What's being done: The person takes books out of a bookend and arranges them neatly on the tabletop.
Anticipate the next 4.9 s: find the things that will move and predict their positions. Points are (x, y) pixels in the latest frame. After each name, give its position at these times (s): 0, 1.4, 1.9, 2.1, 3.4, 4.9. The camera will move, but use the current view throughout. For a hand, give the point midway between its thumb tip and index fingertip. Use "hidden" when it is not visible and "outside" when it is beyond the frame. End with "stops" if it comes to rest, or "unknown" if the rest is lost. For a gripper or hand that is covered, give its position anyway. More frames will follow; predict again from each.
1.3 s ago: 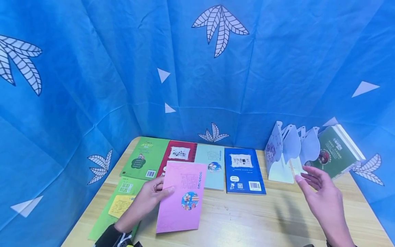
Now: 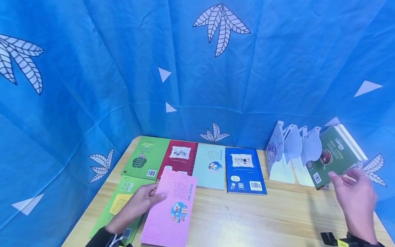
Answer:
pink book: (170, 208) (162, 212) stops
dark green book: (332, 156) (327, 156) (329, 155) (329, 156) (328, 156) (350, 160)
left hand: (163, 188) (152, 199) (150, 202) (151, 201) (151, 199) (166, 190)
right hand: (340, 170) (331, 167) (331, 173) (330, 172) (330, 172) (356, 170)

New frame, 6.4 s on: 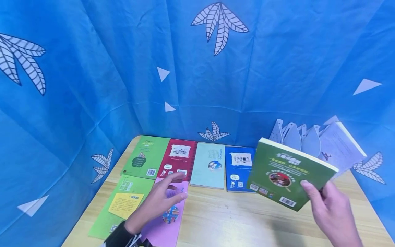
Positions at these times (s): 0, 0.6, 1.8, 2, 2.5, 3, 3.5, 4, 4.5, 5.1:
dark green book: (289, 174) (248, 185) (230, 194) (227, 197) (218, 202) (211, 207) (208, 212) (206, 217) (205, 220) (204, 220)
left hand: (182, 184) (196, 183) (205, 191) (203, 191) (196, 194) (192, 198) (192, 201) (190, 206) (186, 212) (187, 211)
right hand: (301, 180) (259, 187) (240, 191) (241, 192) (264, 184) (307, 171) (348, 170) (363, 173) (350, 170) (339, 170)

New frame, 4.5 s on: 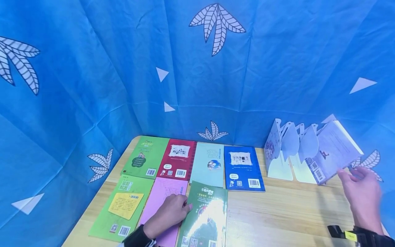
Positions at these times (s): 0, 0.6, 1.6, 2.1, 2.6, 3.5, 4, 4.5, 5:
lavender book with a red deer: (331, 152) (329, 152) (328, 152) (329, 153) (335, 158) (356, 159) (350, 162) (338, 167) (315, 174)
left hand: (185, 211) (186, 210) (186, 206) (188, 195) (194, 189) (195, 188) (197, 189) (200, 190) (207, 188)
right hand: (348, 168) (337, 168) (328, 172) (330, 171) (336, 178) (358, 175) (361, 177) (344, 184) (327, 186)

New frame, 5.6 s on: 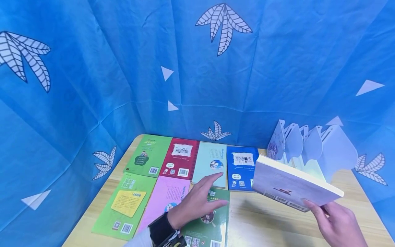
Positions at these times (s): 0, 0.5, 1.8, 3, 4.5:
lavender book with a red deer: (293, 185) (271, 192) (262, 207) (255, 223) (254, 225)
left hand: (222, 186) (231, 187) (238, 204) (232, 224) (220, 215)
right hand: (304, 196) (284, 204) (283, 200) (290, 194) (242, 225)

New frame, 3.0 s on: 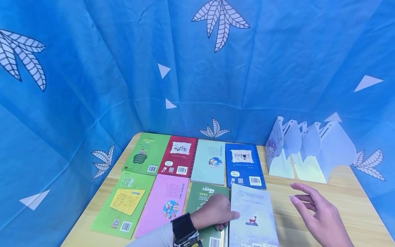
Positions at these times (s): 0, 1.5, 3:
left hand: (230, 221) (219, 213) unknown
right hand: (288, 191) (241, 222) (234, 224)

